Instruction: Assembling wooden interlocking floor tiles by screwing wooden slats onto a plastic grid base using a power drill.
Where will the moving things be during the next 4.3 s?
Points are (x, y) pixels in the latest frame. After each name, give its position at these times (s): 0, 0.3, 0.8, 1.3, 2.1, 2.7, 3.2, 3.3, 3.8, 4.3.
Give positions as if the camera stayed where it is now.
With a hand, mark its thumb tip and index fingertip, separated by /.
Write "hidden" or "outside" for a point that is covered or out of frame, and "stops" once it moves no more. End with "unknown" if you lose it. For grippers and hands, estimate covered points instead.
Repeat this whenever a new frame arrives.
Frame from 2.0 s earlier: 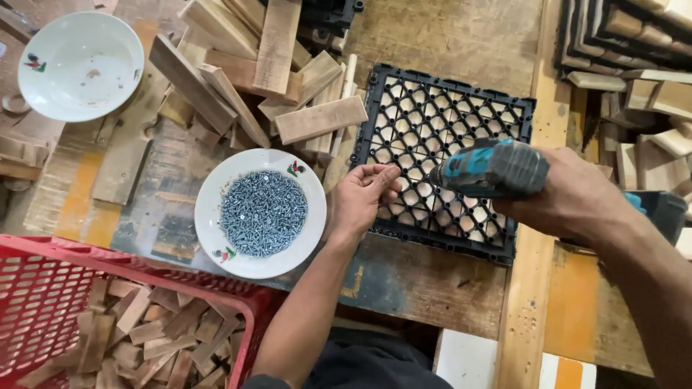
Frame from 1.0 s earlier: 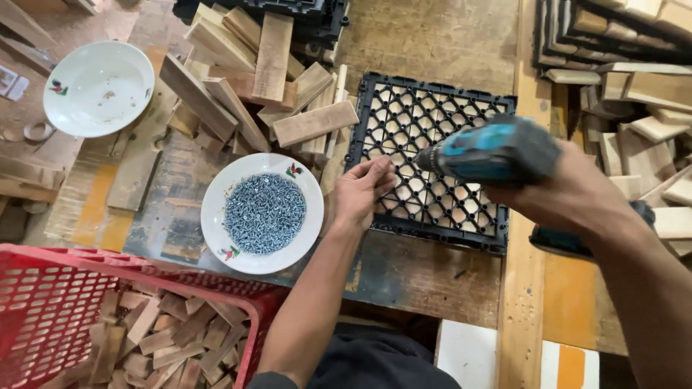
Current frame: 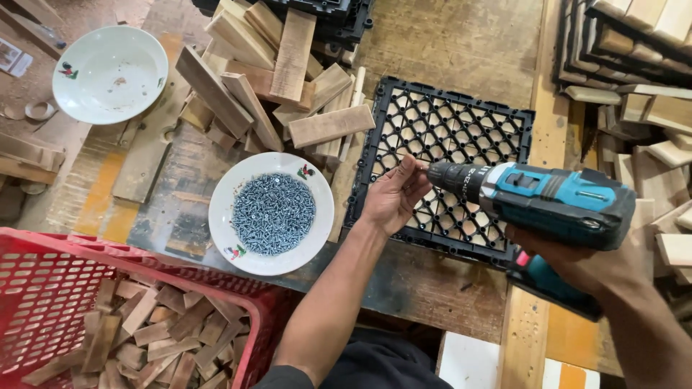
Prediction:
teal cordless drill: (546, 207) (547, 178) (511, 136) (492, 107) (578, 247) (592, 268) (558, 221) (544, 215) (499, 164) (513, 171)
left hand: (409, 161)/(417, 167) (406, 154)/(423, 178) (304, 218)/(282, 199) (293, 215)/(288, 213) (396, 198)/(395, 192) (428, 200)/(438, 209) (404, 201)/(398, 194) (414, 211)/(400, 193) (426, 230)/(408, 198) (425, 230)/(410, 198)
right hand: (511, 231)/(531, 190) (519, 214)/(517, 167) (498, 187)/(498, 167) (488, 167)/(484, 147) (525, 268)/(538, 245) (537, 292)/(540, 248) (527, 253)/(520, 216) (521, 245)/(515, 207) (497, 221)/(495, 200) (506, 209)/(508, 201)

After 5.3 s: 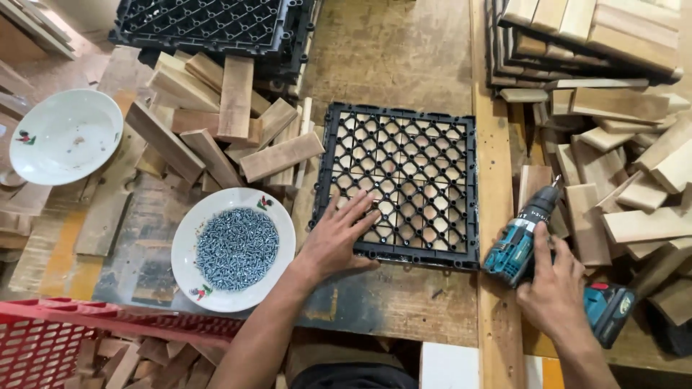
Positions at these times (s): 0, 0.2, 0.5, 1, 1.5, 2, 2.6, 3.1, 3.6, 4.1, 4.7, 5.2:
teal cordless drill: (532, 251) (547, 260) stops
wooden tile with black grid base: (398, 184) (398, 184) (400, 183) (426, 142) (437, 42) (440, 35) (461, 108) (474, 130) (590, 121) (669, 6) outside outside
left hand: (381, 269)/(382, 211) (357, 262)/(366, 199) (346, 258)/(367, 203) (356, 154)/(366, 123) (357, 64)/(331, 37) (363, 51)/(331, 24) (382, 102)/(369, 91) (380, 126)/(379, 108) (450, 116)/(450, 89) (539, 28)/(518, 7) (501, 106)/(499, 88) (434, 207)/(415, 170)
right hand: (523, 289)/(543, 221) (461, 286)/(458, 221) (454, 274)/(430, 210) (529, 171)/(491, 137) (496, 74)/(499, 60) (492, 92)/(503, 73) (547, 146)/(552, 141) (562, 172)/(558, 170) (677, 203)/(666, 196) outside (619, 104)/(642, 84) (459, 206)/(465, 178)

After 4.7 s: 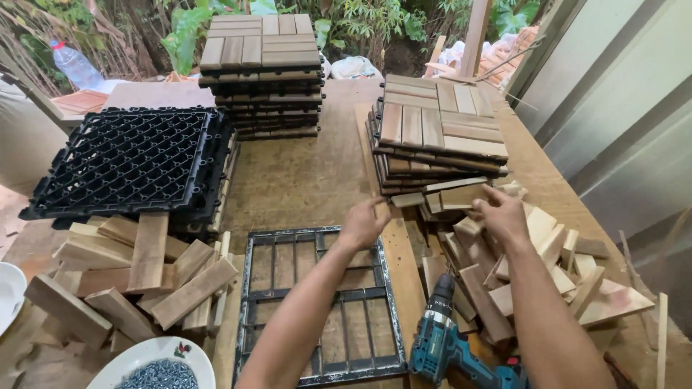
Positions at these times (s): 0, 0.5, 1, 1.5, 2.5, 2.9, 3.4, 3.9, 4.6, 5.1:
tan wooden slat: (195, 293) (195, 293) (195, 293) (195, 293) (338, 287) stops
pale wooden slat: hidden hidden hidden hidden hidden hidden (512, 295) (502, 283) (378, 310) (380, 310)
left hand: (389, 215)/(386, 200) (351, 316)/(331, 281) (333, 323)/(325, 297) (275, 274)/(264, 255) (335, 308)/(341, 275) stops
right hand: (467, 204)/(479, 187) (373, 310)/(375, 281) (362, 320)/(364, 286) (354, 316)/(350, 285) (519, 284)/(523, 254) (529, 341)/(491, 279) (527, 326)/(491, 282) (518, 301)/(504, 255) (365, 320)/(384, 303) (366, 322)/(380, 304)

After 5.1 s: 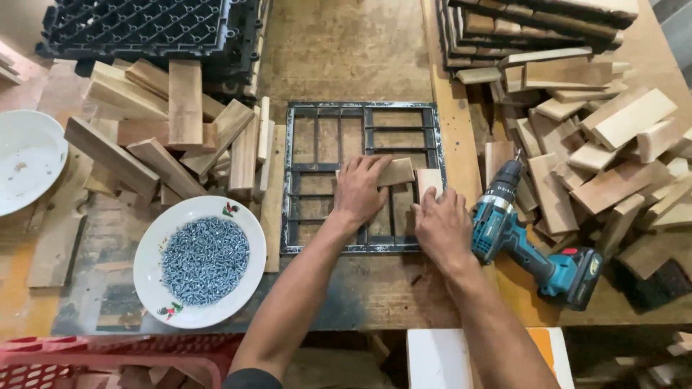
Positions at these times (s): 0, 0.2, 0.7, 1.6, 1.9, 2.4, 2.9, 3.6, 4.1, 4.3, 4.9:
teal cordless drill: (519, 243) (519, 243) (519, 243) (519, 243) (519, 243) (519, 243) (519, 243) (519, 243) (519, 243) (503, 224) (508, 297)
tan wooden slat: (387, 173) (390, 172) (411, 191) (407, 204) (406, 202) (413, 206) (410, 211) (413, 210) (409, 205) (419, 210) (419, 210)
brown wooden slat: (498, 162) (498, 162) (498, 162) (498, 162) (498, 162) (498, 162) (498, 162) (498, 162) (498, 162) (498, 162) (505, 186)
left hand: (384, 188)/(391, 158) (399, 191)/(388, 157) (418, 188)/(397, 158) (388, 188)/(397, 152) (410, 202)/(401, 172) (423, 201)/(414, 171) (415, 197)/(404, 174) (422, 188)/(401, 170) (420, 181)/(408, 161) (419, 182)/(417, 165) (526, 171)/(478, 141)
right hand: (414, 208)/(429, 192) (428, 205)/(436, 191) (407, 225)/(421, 193) (414, 240)/(427, 211) (400, 247)/(415, 219) (409, 259)/(412, 224) (404, 244)/(409, 226) (407, 242)/(414, 226) (413, 240)/(410, 225) (507, 260)/(515, 216) (535, 318)/(501, 279)

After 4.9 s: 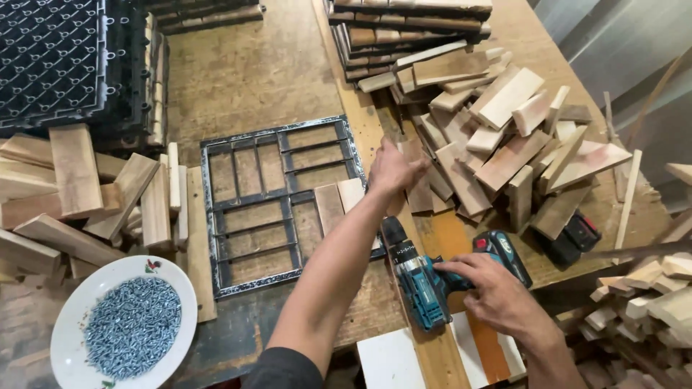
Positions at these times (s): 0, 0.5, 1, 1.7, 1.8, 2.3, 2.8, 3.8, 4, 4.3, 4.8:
brown wooden slat: (416, 178) (349, 204) (303, 224) stops
dark brown wooden slat: (435, 173) (435, 173) (435, 173) (422, 160) (422, 160) (394, 150) (322, 172) stops
light brown wooden slat: (463, 178) (463, 178) (463, 178) (463, 178) (463, 178) (463, 178) (463, 178) (463, 178) (457, 164) (402, 174) (313, 142)
left hand: (431, 161)/(387, 141) (351, 185)/(334, 147) (313, 211)/(296, 187) (375, 176)/(370, 148) (402, 165)/(396, 142) (396, 142)/(382, 119) (318, 175)/(301, 155) (359, 193)/(346, 165) (402, 183)/(396, 159) (382, 146)/(368, 145) (317, 169)/(293, 138)
right hand: (472, 294)/(435, 266) (351, 259)/(350, 214) (309, 265)/(310, 241) (429, 186)/(433, 168) (430, 188)/(443, 165) (399, 157)/(399, 143) (335, 175)/(348, 157) (432, 188)/(452, 171) (454, 200)/(475, 176) (407, 189)/(410, 168) (328, 163)/(330, 141)

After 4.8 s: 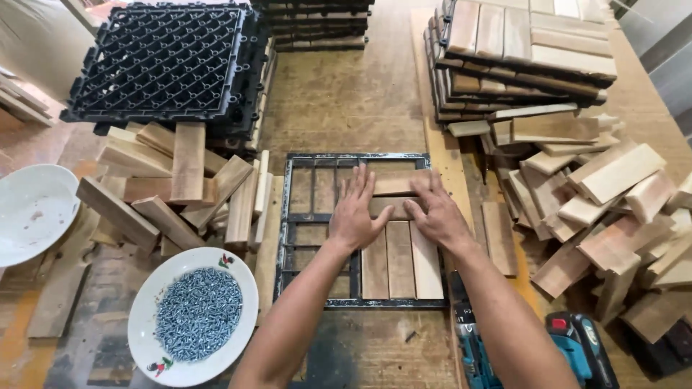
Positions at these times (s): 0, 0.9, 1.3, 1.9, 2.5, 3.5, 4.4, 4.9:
cream wooden slat: (622, 173) (621, 176) (632, 160) (388, 165) stops
reddish wooden slat: (651, 196) (651, 196) (651, 196) (651, 196) (651, 196) (363, 165) (350, 187) (347, 192)
left hand: (392, 209)/(375, 174) (440, 214)/(431, 186) (430, 224)/(414, 178) (372, 183)/(350, 151) (393, 200)/(371, 176) (331, 175)/(335, 159) (352, 187)/(345, 168) (459, 169)/(449, 139)
right hand: (404, 205)/(409, 184) (572, 170)/(627, 177) (657, 180)/(630, 197) (418, 178)/(405, 173) (398, 198)/(402, 174) (352, 175)/(381, 157) (356, 222)/(353, 201) (519, 166)/(518, 101)

